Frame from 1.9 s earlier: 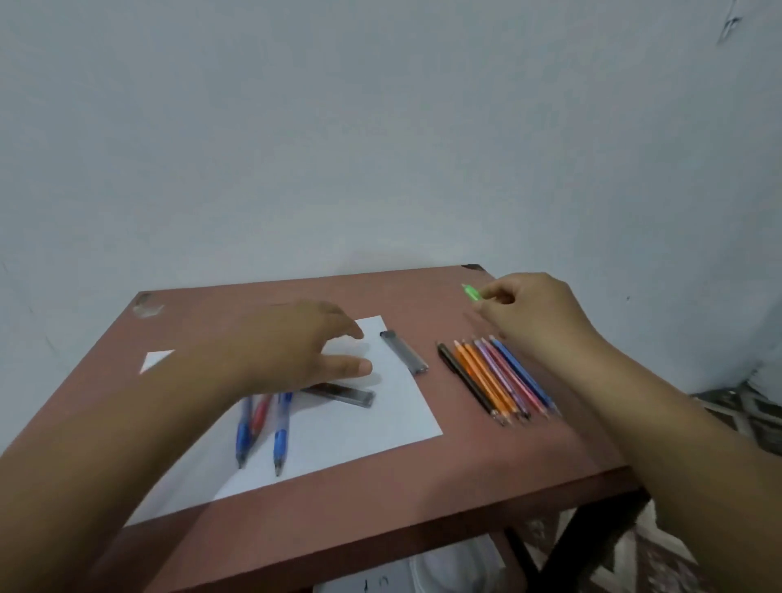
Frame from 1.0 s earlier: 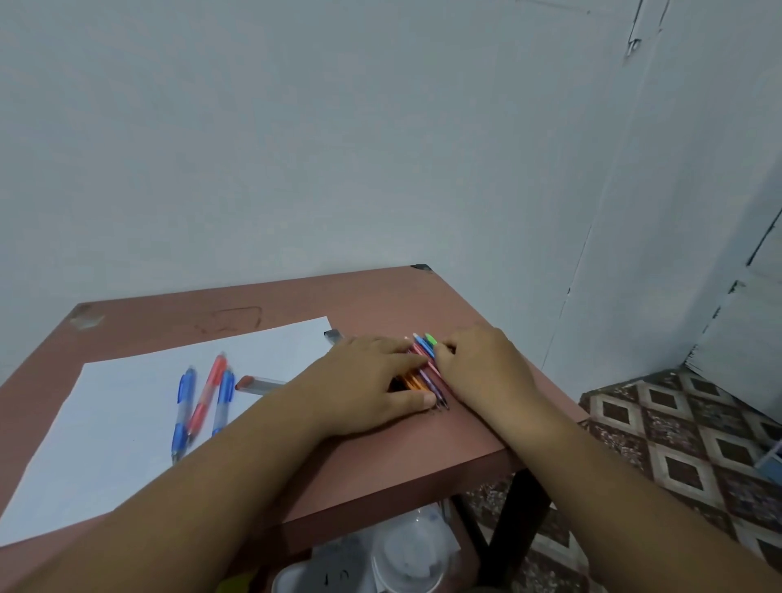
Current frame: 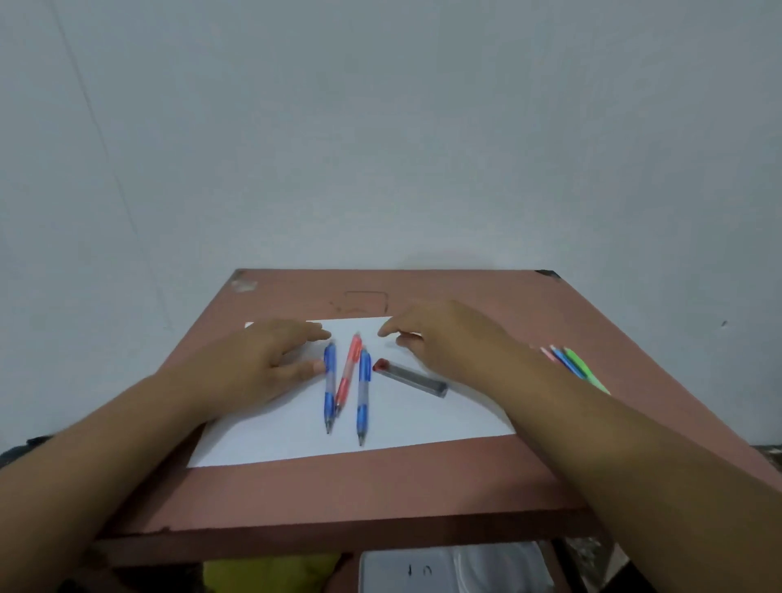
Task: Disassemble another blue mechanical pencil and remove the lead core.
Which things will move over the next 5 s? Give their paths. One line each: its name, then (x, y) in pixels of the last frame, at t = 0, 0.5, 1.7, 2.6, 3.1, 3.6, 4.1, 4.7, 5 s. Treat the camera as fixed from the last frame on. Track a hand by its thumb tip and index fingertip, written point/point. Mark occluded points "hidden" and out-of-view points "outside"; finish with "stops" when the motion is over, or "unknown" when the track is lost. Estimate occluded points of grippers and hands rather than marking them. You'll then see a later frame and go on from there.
blue mechanical pencil: (363, 394) (362, 400) (323, 286) (331, 307) stops
tiny white pencil eraser: hidden hidden (368, 280) (374, 305) (376, 301) (377, 299) (378, 297) (394, 335) (394, 333)
left hand: (323, 361)/(327, 329) (315, 366)/(324, 337) (314, 291)/(331, 299) (331, 311)/(343, 307) (334, 309)/(345, 304) stops
right hand: (399, 336)/(377, 334) (365, 364)/(346, 362) (389, 269)/(384, 265) (383, 320)/(379, 303) (383, 297)/(378, 303) (381, 296)/(381, 301) (385, 295)/(385, 303) (399, 330)/(403, 335) (401, 318)/(402, 324)

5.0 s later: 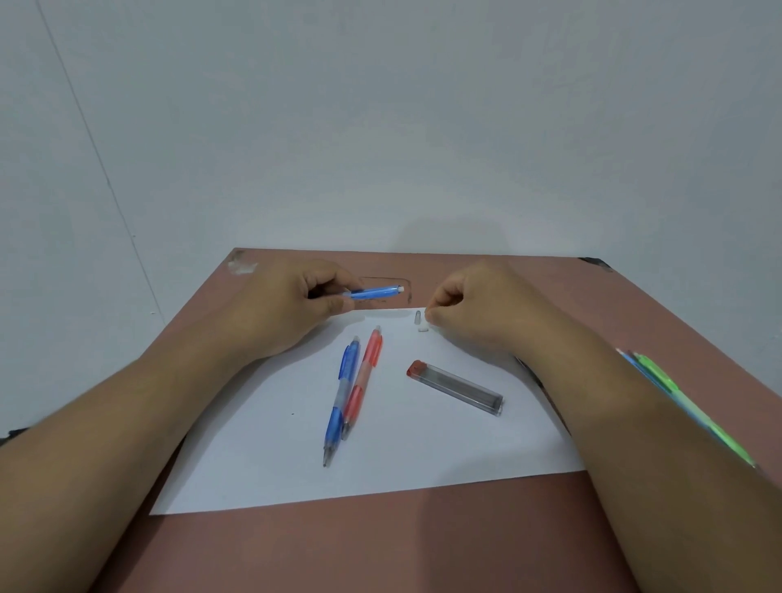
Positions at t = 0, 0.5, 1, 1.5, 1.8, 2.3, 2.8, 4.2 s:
blue mechanical pencil: (352, 296) (380, 286) (380, 308) (378, 312) stops
lead refill case with red cap: (456, 386) (456, 386) (456, 386) (456, 386) (456, 386) (426, 325) (407, 306) (463, 251)
left hand: (351, 296)/(365, 288) (358, 294)/(371, 280) (351, 303)/(369, 298) (351, 299)/(359, 289) (356, 298)/(360, 288) (389, 296)/(394, 280) (376, 282)/(382, 271) (363, 258)/(383, 260)
right hand: (431, 311)/(433, 319) (435, 269)/(430, 277) (434, 295)/(431, 304) (412, 321)/(418, 313) (416, 390)/(404, 344) (406, 312)/(431, 267) (395, 326)/(396, 279) (447, 248)/(459, 236)

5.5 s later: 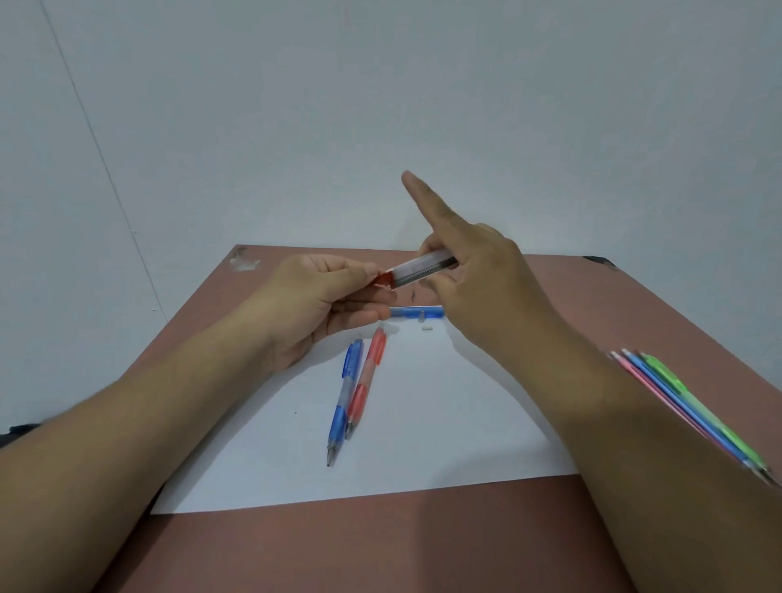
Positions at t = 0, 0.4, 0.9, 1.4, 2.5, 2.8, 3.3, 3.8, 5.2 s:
lead refill case with red cap: (422, 265) (428, 258) (420, 252) (422, 272) (429, 260) (429, 259) (431, 256) (436, 258) (449, 263)
thin pencil lead: hidden hidden hidden hidden hidden hidden (395, 273) (405, 273) (383, 259)
left hand: (370, 269)/(386, 283) (351, 235)/(388, 284) (337, 219)/(389, 290) (338, 219)/(395, 293) (383, 286)/(387, 287) (386, 279)/(390, 289) (379, 277)/(387, 285) (374, 275)/(382, 283) (342, 247)/(346, 261)
right hand: (439, 269)/(410, 173) (448, 263)/(406, 193) (447, 254)/(396, 153) (436, 259)/(383, 250) (444, 270)/(407, 211) (446, 268)/(409, 209) (448, 267)/(411, 206) (452, 268)/(419, 208) (459, 280)/(437, 217)

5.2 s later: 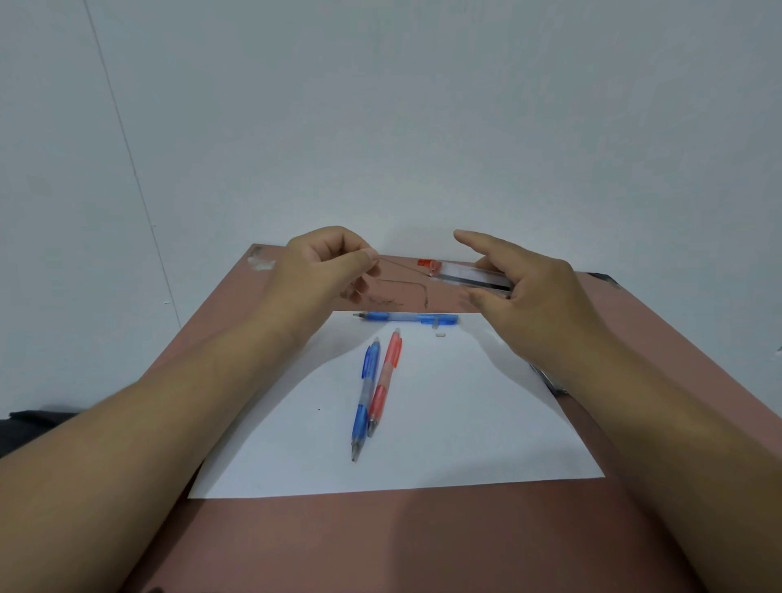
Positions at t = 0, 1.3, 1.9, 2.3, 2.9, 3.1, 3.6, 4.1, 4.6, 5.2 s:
blue mechanical pencil: (407, 318) (407, 318) (407, 318) (407, 318) (407, 318) (407, 318) (407, 318) (407, 318) (420, 318) (391, 276)
lead refill case with red cap: (467, 274) (448, 290) (473, 281) (457, 302) (457, 396) stops
thin pencil lead: (406, 267) (422, 296) (407, 260) (398, 254) (412, 271) (424, 279) (433, 290) (467, 277) (474, 276) (457, 276)
left hand: (368, 254)/(370, 266) (399, 281)/(398, 295) (365, 251)/(369, 263) (361, 245)/(362, 258) (378, 256)/(380, 266) (393, 269)/(393, 274) (416, 290)/(421, 287) (404, 289)/(408, 269) (413, 308)/(415, 307) (401, 282)/(392, 272)
right hand: (476, 291)/(460, 230) (432, 304)/(437, 277) (449, 281)/(479, 264) (434, 300)/(451, 249) (420, 382)/(404, 351) (444, 313)/(448, 314) (453, 297)/(446, 294) (478, 289)/(472, 291) (480, 287)/(476, 289) (474, 279)/(470, 273)

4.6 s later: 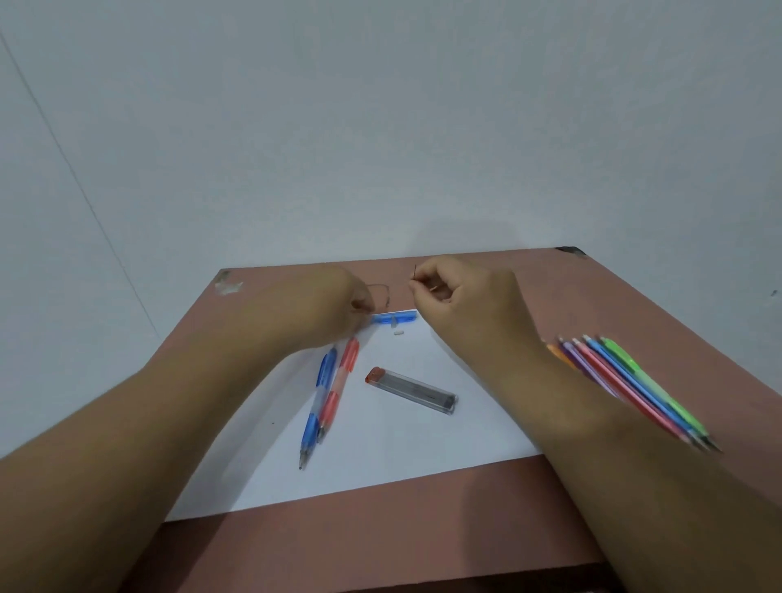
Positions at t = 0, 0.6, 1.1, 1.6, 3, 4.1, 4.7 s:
blue mechanical pencil: (379, 319) (336, 284) (350, 290) (351, 291) (351, 291) (352, 279) (350, 281)
thin pencil lead: (414, 271) (391, 275) (376, 275) (375, 278) (376, 281) (363, 222) hidden
left hand: (370, 310)/(374, 308) (346, 288)/(338, 279) (354, 294)/(351, 285) (357, 295)/(355, 285) (356, 295)/(358, 284) (352, 286)/(351, 276) (353, 288)/(355, 276)
right hand: (422, 281)/(418, 284) (408, 275)/(402, 271) (393, 277)/(390, 272) (388, 281)/(385, 274) (392, 285)/(383, 276) (405, 312)/(390, 307) (410, 310)/(407, 322)

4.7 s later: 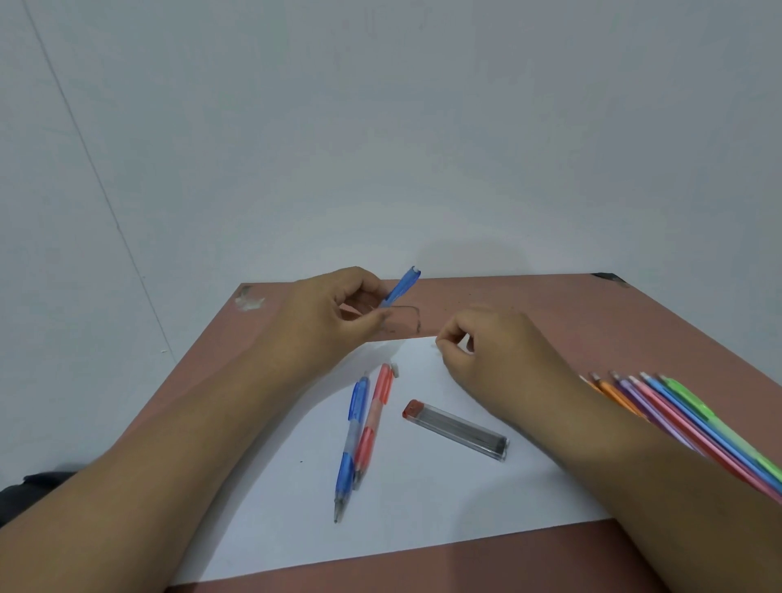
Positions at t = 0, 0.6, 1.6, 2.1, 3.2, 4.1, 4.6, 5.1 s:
blue mechanical pencil: (386, 303) (381, 307) (382, 312) (351, 302) (362, 306) (369, 311) (380, 311) (435, 275)
small clear pencil end cap: (395, 370) (395, 370) (395, 370) (395, 370) (438, 315) (432, 312) (438, 303) hidden
tiny white pencil eraser: (437, 344) (439, 300) (444, 316) (400, 295) (411, 304) (425, 311) hidden hidden
left hand: (389, 312)/(392, 299) (387, 315)/(383, 307) (383, 316)/(382, 314) (346, 308)/(351, 301) (361, 314)/(361, 308) (374, 317)/(374, 310) (380, 315)/(385, 311) (410, 297)/(420, 298)
right hand: (448, 337)/(445, 351) (458, 303)/(448, 309) (457, 316)/(451, 329) (409, 358)/(399, 345) (442, 321)/(437, 319) (439, 315)/(432, 309) (442, 304)/(436, 301) (485, 196)/(451, 223)

